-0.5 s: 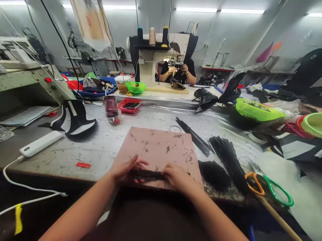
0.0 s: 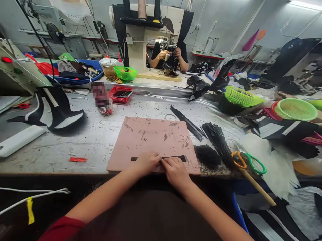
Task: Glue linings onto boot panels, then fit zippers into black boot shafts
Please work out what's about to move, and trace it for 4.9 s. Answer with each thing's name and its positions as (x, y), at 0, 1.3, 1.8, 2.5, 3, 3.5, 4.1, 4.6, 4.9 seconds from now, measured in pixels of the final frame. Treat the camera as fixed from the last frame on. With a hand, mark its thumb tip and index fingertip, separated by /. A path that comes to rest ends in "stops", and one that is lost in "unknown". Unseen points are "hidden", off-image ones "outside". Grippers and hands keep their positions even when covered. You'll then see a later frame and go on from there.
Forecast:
black leather boot shaft: hidden outside outside (243, 219) (165, 187) (157, 216) (167, 200) (167, 185) (146, 187)
right hand: (166, 165)/(161, 161) (237, 186)/(235, 177) outside outside (178, 197)/(176, 184) (174, 219)/(170, 211) (175, 202)/(170, 202) (187, 182)/(196, 163) (154, 181)/(157, 183)

